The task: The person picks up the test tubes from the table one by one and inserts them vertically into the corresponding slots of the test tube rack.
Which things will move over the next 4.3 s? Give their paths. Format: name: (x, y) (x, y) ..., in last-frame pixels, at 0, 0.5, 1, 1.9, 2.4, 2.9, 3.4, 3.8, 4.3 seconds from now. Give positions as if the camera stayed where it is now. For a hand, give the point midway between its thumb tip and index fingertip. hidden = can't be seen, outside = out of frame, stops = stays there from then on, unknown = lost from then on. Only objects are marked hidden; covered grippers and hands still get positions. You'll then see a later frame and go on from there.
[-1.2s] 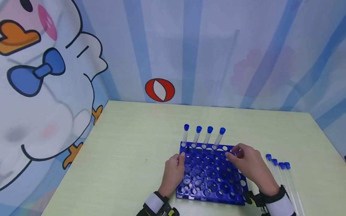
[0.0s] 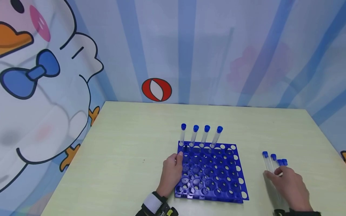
clear test tube with blue cap: (269, 170) (269, 169) (272, 163) (256, 140) (244, 137) (235, 136) (231, 138) (228, 141) (226, 141)
right hand: (263, 170) (264, 170) (263, 161) (249, 136) (238, 134) (230, 133) (226, 134) (223, 137) (223, 138)

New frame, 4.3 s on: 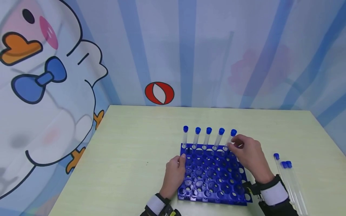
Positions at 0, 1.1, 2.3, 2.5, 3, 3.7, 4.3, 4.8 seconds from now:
clear test tube with blue cap: (283, 178) (283, 178) (279, 175) (279, 173) (277, 163) (252, 141) (245, 138) (239, 142)
right hand: (225, 140) (271, 150) (270, 164) (268, 162) (269, 149) (254, 128) (244, 130) (238, 132)

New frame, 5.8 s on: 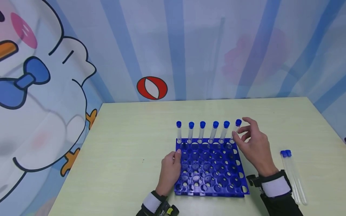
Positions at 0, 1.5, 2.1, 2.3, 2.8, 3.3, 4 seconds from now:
clear test tube with blue cap: (291, 178) (288, 169) (283, 163) (279, 159) (266, 149) (223, 146) (184, 140)
right hand: (232, 124) (278, 154) (271, 151) (268, 144) (261, 135) (219, 135) (184, 133)

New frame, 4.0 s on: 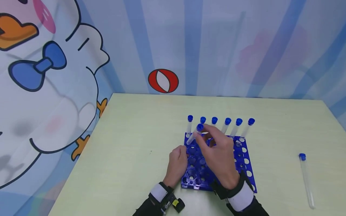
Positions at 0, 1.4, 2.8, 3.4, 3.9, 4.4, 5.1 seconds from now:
clear test tube with blue cap: (194, 136) (187, 140) stops
clear test tube with blue cap: (308, 181) (308, 181) (308, 181) (310, 180) (309, 179) (315, 173) (311, 157)
right hand: (194, 129) (185, 134) (313, 148) (299, 168) (293, 168) (299, 156) (299, 147)

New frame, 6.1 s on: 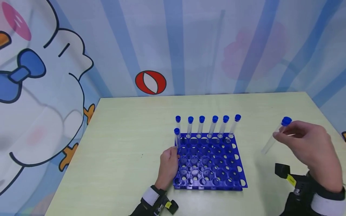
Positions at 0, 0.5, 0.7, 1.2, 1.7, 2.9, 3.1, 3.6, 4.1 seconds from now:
clear test tube with blue cap: (275, 137) (251, 136) (244, 136) (224, 134) (204, 134) (189, 136) (190, 138) stops
right hand: (268, 130) (247, 131) (241, 130) (220, 130) (201, 130) (186, 132) (186, 134) (187, 137) (192, 137)

